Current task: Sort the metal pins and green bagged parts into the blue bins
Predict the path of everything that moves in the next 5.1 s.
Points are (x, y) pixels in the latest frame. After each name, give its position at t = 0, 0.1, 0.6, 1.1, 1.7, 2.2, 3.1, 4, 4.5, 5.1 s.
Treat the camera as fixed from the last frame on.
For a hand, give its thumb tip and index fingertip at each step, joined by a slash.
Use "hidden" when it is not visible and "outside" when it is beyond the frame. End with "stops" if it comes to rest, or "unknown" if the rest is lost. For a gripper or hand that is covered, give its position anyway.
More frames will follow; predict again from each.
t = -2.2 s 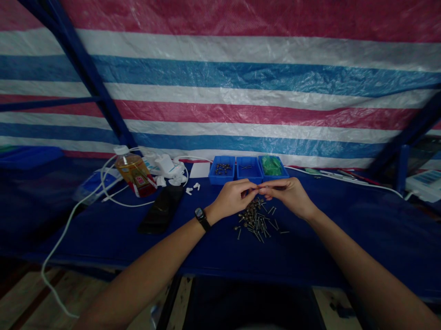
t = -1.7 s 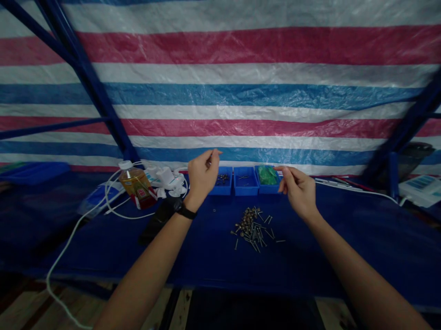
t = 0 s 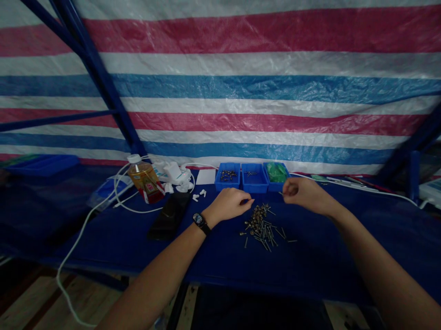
metal pin: (281, 193) (283, 171) (261, 134) hidden hidden hidden hidden hidden hidden hidden
metal pin: hidden hidden hidden hidden (264, 204) (262, 192) (270, 205) hidden hidden hidden
left hand: (252, 201)/(248, 207) (252, 202)/(248, 207) (251, 201)/(246, 206) (246, 201)/(248, 204) (257, 203)/(263, 203) (263, 196)/(263, 193) (248, 202)/(248, 201) (250, 209)/(248, 206) (249, 206)/(248, 201) (245, 202)/(245, 201)
right hand: (283, 199)/(283, 196) (281, 175)/(283, 172) (265, 132)/(267, 133) (271, 204)/(263, 197) (267, 205)/(265, 204) (263, 193)/(263, 192) (276, 207)/(272, 207) (279, 199)/(272, 199) (279, 211)/(275, 213) (280, 211)/(275, 210)

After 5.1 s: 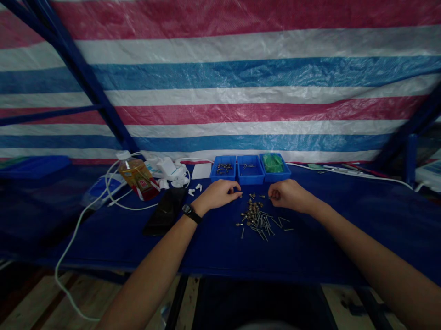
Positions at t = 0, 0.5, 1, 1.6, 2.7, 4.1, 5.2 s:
metal pin: (269, 197) (269, 166) (251, 135) hidden hidden hidden hidden
left hand: (241, 194)/(241, 193) (239, 192)/(240, 196) (238, 191)/(239, 194) (239, 191)/(240, 194) (241, 192)/(242, 195) (271, 199)/(264, 198) (260, 193)/(261, 195)
right hand: (276, 201)/(271, 201) (267, 166)/(270, 164) (250, 137)/(252, 135) (269, 198)/(265, 198) (295, 214)/(292, 215) (261, 192)/(265, 192) (261, 190)/(261, 185)

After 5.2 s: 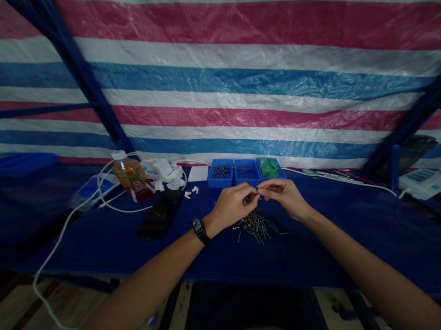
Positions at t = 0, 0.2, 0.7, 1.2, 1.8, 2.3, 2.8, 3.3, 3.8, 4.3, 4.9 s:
left hand: (258, 196)/(258, 198) (257, 197)/(259, 199) (260, 197)/(261, 199) (259, 197)/(258, 204) (260, 195)/(257, 205) (259, 200)/(255, 208) (261, 196)/(261, 197) (262, 200)/(261, 204) (264, 198)/(262, 209) (260, 191)/(256, 200) (262, 195)/(255, 203)
right hand: (259, 193)/(258, 189) (258, 194)/(257, 189) (257, 196)/(261, 192) (259, 196)/(263, 194) (259, 197)/(256, 189) (260, 197)/(263, 195) (261, 189)/(266, 192) (261, 193)/(265, 194) (261, 194)/(266, 194) (269, 176)/(270, 180) (265, 186)/(269, 187)

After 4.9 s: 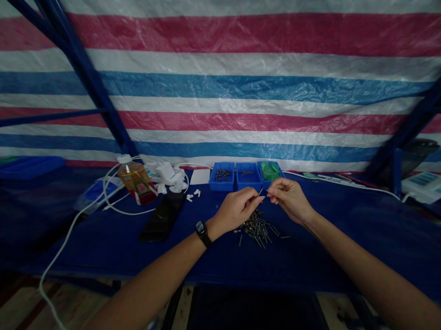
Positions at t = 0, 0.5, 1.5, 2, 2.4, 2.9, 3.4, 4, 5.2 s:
metal pin: (261, 192) (260, 190) (261, 200) (262, 199) (259, 196) (270, 188) (262, 135) hidden hidden
left hand: (263, 199)/(256, 207) (260, 196)/(255, 205) (263, 205)/(259, 211) (262, 202)/(259, 208) (258, 198)/(255, 205) (245, 190)/(243, 191) (235, 189)/(236, 179) (240, 205)/(239, 202) (247, 200)/(248, 201)
right hand: (265, 190)/(270, 191) (268, 187)/(268, 183) (262, 202)/(264, 198) (263, 198)/(264, 199) (259, 199)/(260, 197) (269, 189)/(274, 188) (260, 134)/(263, 138) (264, 192)/(259, 190) (266, 201)/(262, 195)

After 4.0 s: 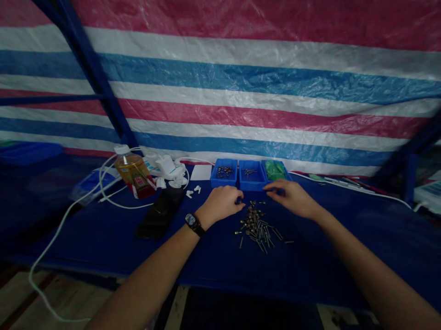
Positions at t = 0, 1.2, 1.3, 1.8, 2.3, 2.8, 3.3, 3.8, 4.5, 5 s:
few metal pins: hidden hidden hidden hidden hidden hidden (278, 231) (276, 224) (260, 153) (275, 120)
left hand: (243, 204)/(242, 200) (250, 199)/(252, 200) (251, 195)/(255, 192) (252, 197)/(251, 198) (253, 190)/(252, 192) (254, 188)/(252, 194) (254, 187)/(253, 192) (248, 184)/(246, 190) (239, 180)/(238, 186) (240, 178)/(238, 186)
right hand: (270, 192)/(264, 189) (271, 201)/(267, 195) (283, 207)/(279, 201) (297, 241)/(296, 244) (291, 229)/(289, 230) (276, 233)/(287, 233) (288, 240)/(286, 237) (284, 231)/(282, 231) (258, 150)/(261, 152) (273, 116)/(275, 118)

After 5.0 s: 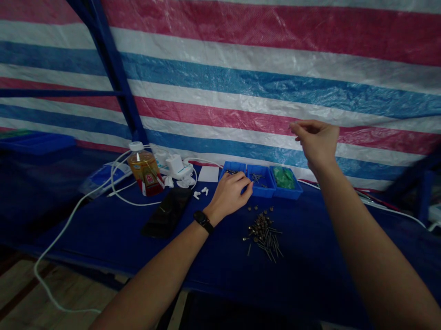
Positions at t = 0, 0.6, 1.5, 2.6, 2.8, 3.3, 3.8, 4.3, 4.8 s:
metal pin: hidden hidden (274, 230) (289, 123) hidden hidden hidden hidden hidden
small bunch of metal pins: hidden hidden hidden hidden hidden (275, 248) (277, 234) (274, 206) (273, 207)
left hand: (252, 184)/(248, 191) (252, 189)/(249, 195) (257, 193)/(254, 199) (244, 177)/(245, 184) (242, 178)/(246, 178) (249, 186)/(256, 186) (250, 189)/(257, 189) (264, 199)/(268, 197) (275, 202)/(275, 207)
right hand: (290, 124)/(290, 126) (285, 221)/(277, 214) (278, 232)/(277, 231) (286, 121)/(287, 124) (282, 147)/(281, 149) (275, 254)/(279, 241) (284, 237)/(281, 233) (277, 212)/(274, 209) (272, 206)/(273, 204)

